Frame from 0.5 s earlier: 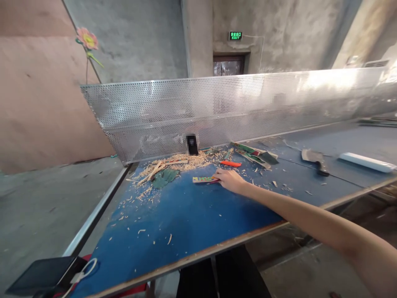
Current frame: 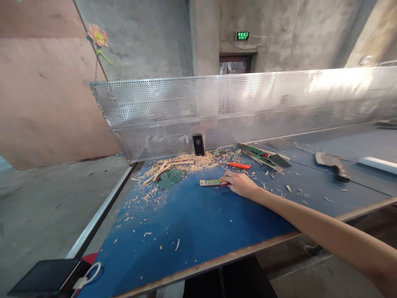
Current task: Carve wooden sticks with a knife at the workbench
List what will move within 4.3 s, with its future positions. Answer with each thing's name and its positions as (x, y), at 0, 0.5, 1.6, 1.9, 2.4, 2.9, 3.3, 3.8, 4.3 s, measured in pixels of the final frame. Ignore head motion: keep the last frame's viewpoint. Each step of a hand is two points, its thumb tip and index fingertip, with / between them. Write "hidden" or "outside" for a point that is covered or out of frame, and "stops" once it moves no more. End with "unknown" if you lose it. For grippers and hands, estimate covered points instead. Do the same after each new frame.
teal-painted wooden stick: hidden (91, 257) (197, 177) (198, 178) stops
flat wooden strip with colorful print: (217, 182) (219, 182) (232, 177) (237, 175) stops
small carving knife with dark red handle: (223, 184) (225, 183) (220, 174) (209, 180) (210, 186) (211, 185) (211, 186) (212, 192) (211, 187)
right hand: (228, 183)/(220, 181) (229, 182)/(221, 181) (217, 171)/(217, 168) (208, 178)/(206, 179) (209, 187)/(205, 188) (211, 185)/(209, 187) (208, 184)/(210, 188) (210, 190)/(214, 195) (209, 187)/(216, 191)

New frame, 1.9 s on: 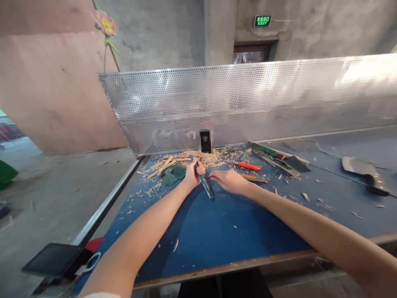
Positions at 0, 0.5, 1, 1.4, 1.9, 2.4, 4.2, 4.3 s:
small carving knife with dark red handle: (213, 179) (214, 186) (215, 185) (215, 185) (216, 192) (215, 187) (216, 202) (216, 181)
right hand: (212, 178)/(210, 178) (213, 186)/(209, 188) (215, 185)/(213, 187) (212, 184)/(214, 188) (213, 191)/(217, 196) (213, 187)/(220, 192) (216, 194)/(220, 199) (218, 183)/(218, 186)

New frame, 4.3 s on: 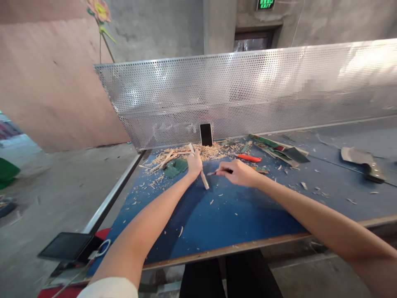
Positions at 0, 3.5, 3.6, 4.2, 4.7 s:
teal-painted wooden stick: (199, 167) (223, 180) (223, 180) (223, 180) (218, 176)
small carving knife with dark red handle: (218, 172) hidden (229, 168) (222, 168) (222, 168)
left hand: (200, 147)/(199, 154) (281, 206)/(276, 216) (240, 177)/(238, 172) (200, 167)/(202, 164) (216, 163)/(207, 169)

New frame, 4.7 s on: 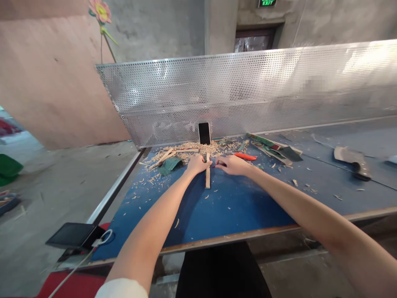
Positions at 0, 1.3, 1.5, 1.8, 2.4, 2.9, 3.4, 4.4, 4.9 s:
teal-painted wooden stick: (208, 171) (195, 165) (196, 167) (197, 167) (196, 167) (196, 167) (198, 166) (193, 166) (193, 165)
small carving knife with dark red handle: (218, 166) (213, 171) (210, 171) (210, 172) (209, 179) (209, 173) (209, 172) (211, 176) (210, 176)
left hand: (212, 161)/(204, 166) (203, 151)/(196, 152) (202, 145)/(198, 153) (197, 144)/(199, 152) stops
right hand: (217, 165)/(216, 166) (212, 171)/(211, 173) (209, 172)/(208, 174) (207, 172)/(208, 176) (209, 177)/(210, 181) (207, 173)/(209, 176) (209, 173)/(210, 177) (211, 176)/(212, 180) (210, 178)/(212, 182)

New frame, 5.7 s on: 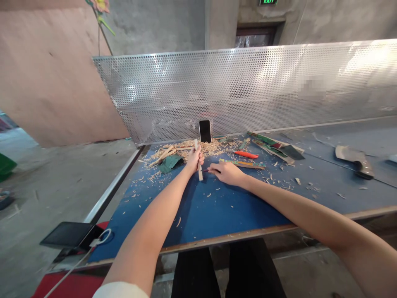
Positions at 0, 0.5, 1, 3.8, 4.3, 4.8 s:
left hand: (202, 142)/(199, 150) (201, 142)/(198, 150) (198, 140)/(199, 150) (191, 139)/(191, 149) stops
right hand: (210, 171)/(210, 173) (209, 171)/(209, 173) (209, 172)/(211, 176) (203, 165)/(208, 169) stops

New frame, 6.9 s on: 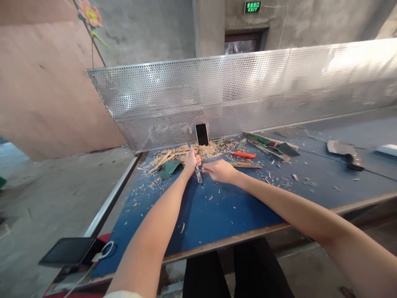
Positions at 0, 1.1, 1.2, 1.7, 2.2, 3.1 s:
right hand: (205, 171)/(206, 172) (207, 177)/(207, 178) (206, 174)/(207, 176) (208, 176)/(208, 178) stops

